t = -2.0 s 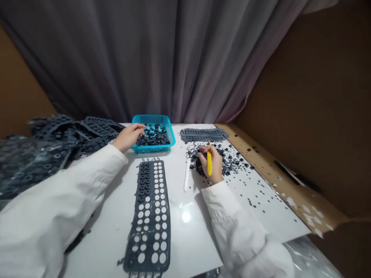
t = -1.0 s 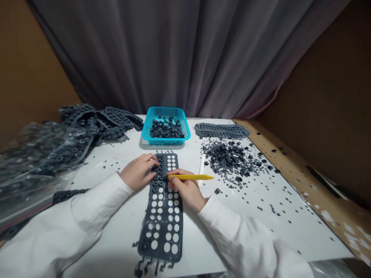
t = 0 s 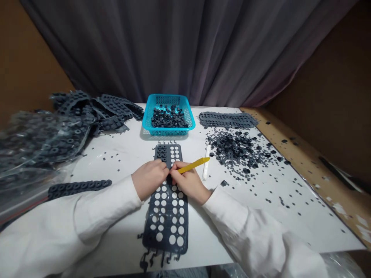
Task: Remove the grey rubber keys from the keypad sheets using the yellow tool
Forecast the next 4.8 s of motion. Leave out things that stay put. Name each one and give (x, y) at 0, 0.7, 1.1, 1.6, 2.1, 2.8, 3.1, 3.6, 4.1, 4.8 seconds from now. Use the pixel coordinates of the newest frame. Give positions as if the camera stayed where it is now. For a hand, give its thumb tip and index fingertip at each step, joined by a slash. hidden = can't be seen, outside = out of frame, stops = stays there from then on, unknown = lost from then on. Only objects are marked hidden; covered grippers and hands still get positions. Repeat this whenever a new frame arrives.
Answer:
yellow pen-shaped tool: (191, 166) (190, 166) (192, 166) (196, 167) (194, 168) (194, 169) (194, 169) (175, 245) (196, 219) (191, 167)
small grey rubber key: hidden hidden (160, 164) (155, 164) (153, 162) (153, 158) (154, 159) (133, 147) (132, 150) (132, 153)
left hand: (166, 174)/(164, 179) (165, 170)/(165, 174) (162, 163)/(159, 165) (157, 160)/(157, 167) (152, 159)/(156, 166) (153, 158)/(154, 157) (152, 158)/(154, 159) (136, 150)/(133, 148) (153, 170)/(156, 166) (159, 174)/(162, 169)
right hand: (174, 171)/(175, 178) (173, 171)/(176, 178) (174, 172)/(174, 177) (176, 169)/(177, 166) (174, 167)/(176, 167) (173, 168)/(175, 169) (173, 167)/(176, 167) (156, 276)/(158, 247) (167, 221)/(171, 219) (176, 167)/(176, 174)

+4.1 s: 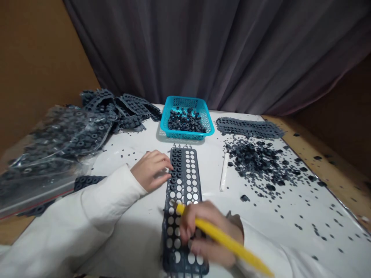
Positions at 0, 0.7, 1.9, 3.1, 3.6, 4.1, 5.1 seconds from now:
yellow pen-shaped tool: (221, 238) (210, 175) (210, 173) (212, 172) (212, 172) (212, 173) (204, 160)
small grey rubber key: hidden hidden hidden (178, 160) (152, 152) (146, 147) (148, 153)
left hand: (169, 173)/(172, 169) (175, 178)/(178, 174) (184, 174)/(182, 178) (179, 156)/(178, 163) (168, 151)/(164, 153) (150, 149)/(147, 146) (179, 172)/(182, 169)
right hand: (188, 234)/(192, 231) (193, 173)/(193, 181) (193, 172)/(194, 180) (193, 172)/(191, 177) (193, 173)/(192, 177) (193, 172)/(192, 177) (190, 164)/(193, 171)

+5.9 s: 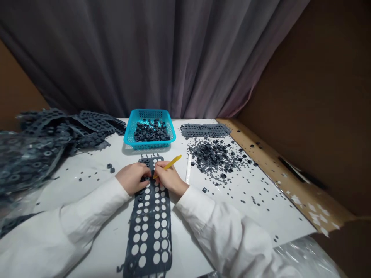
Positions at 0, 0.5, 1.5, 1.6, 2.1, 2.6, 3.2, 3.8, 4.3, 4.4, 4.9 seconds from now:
left hand: (148, 179)/(149, 178) (148, 177)/(147, 179) (139, 168)/(140, 169) (138, 168)/(139, 170) (133, 163)/(137, 169) (142, 166)/(142, 168) (150, 174)/(149, 175) (148, 171)/(149, 176) (148, 167)/(148, 170) (145, 161)/(146, 162) (143, 154)/(144, 156)
right hand: (156, 170)/(157, 177) (156, 169)/(159, 175) (156, 170)/(156, 176) (157, 170)/(156, 175) (158, 166)/(159, 167) stops

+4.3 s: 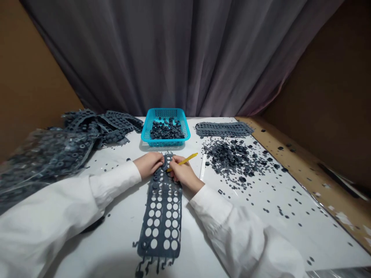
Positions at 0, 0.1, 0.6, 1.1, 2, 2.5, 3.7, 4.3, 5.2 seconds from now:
small grey rubber key: hidden (161, 156) (158, 151) (161, 148) (161, 136) hidden hidden hidden hidden
left hand: (162, 163)/(163, 166) (160, 157)/(160, 159) (158, 150)/(159, 153) (162, 142)/(164, 152) (163, 139)/(162, 140) (160, 166)/(162, 163) (163, 163)/(164, 167) (163, 157)/(162, 159) (163, 148)/(164, 156)

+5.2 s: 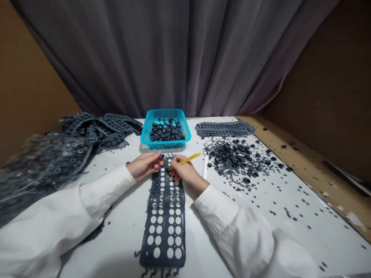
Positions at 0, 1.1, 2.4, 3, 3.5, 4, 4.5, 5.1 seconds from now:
small grey rubber key: (162, 157) (167, 161) (127, 164) stops
left hand: (163, 151)/(164, 159) (167, 158)/(166, 161) (128, 153)/(122, 153) (161, 166)/(165, 163) (161, 166)/(164, 165) (164, 162)/(163, 164) (166, 162)/(164, 163) (163, 167)/(165, 164)

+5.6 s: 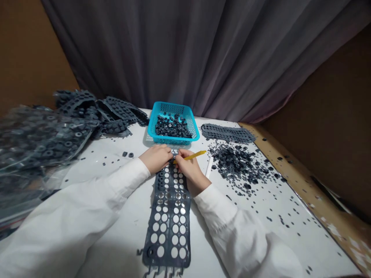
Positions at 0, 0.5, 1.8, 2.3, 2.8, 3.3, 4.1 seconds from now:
small grey rubber key: hidden hidden (168, 146) (161, 142) (164, 141) hidden hidden
left hand: (169, 162)/(169, 160) (171, 159)/(168, 161) (168, 142)/(172, 147) (161, 132)/(162, 148) (166, 135)/(168, 144) (164, 136)/(162, 127) (166, 156)/(171, 155)

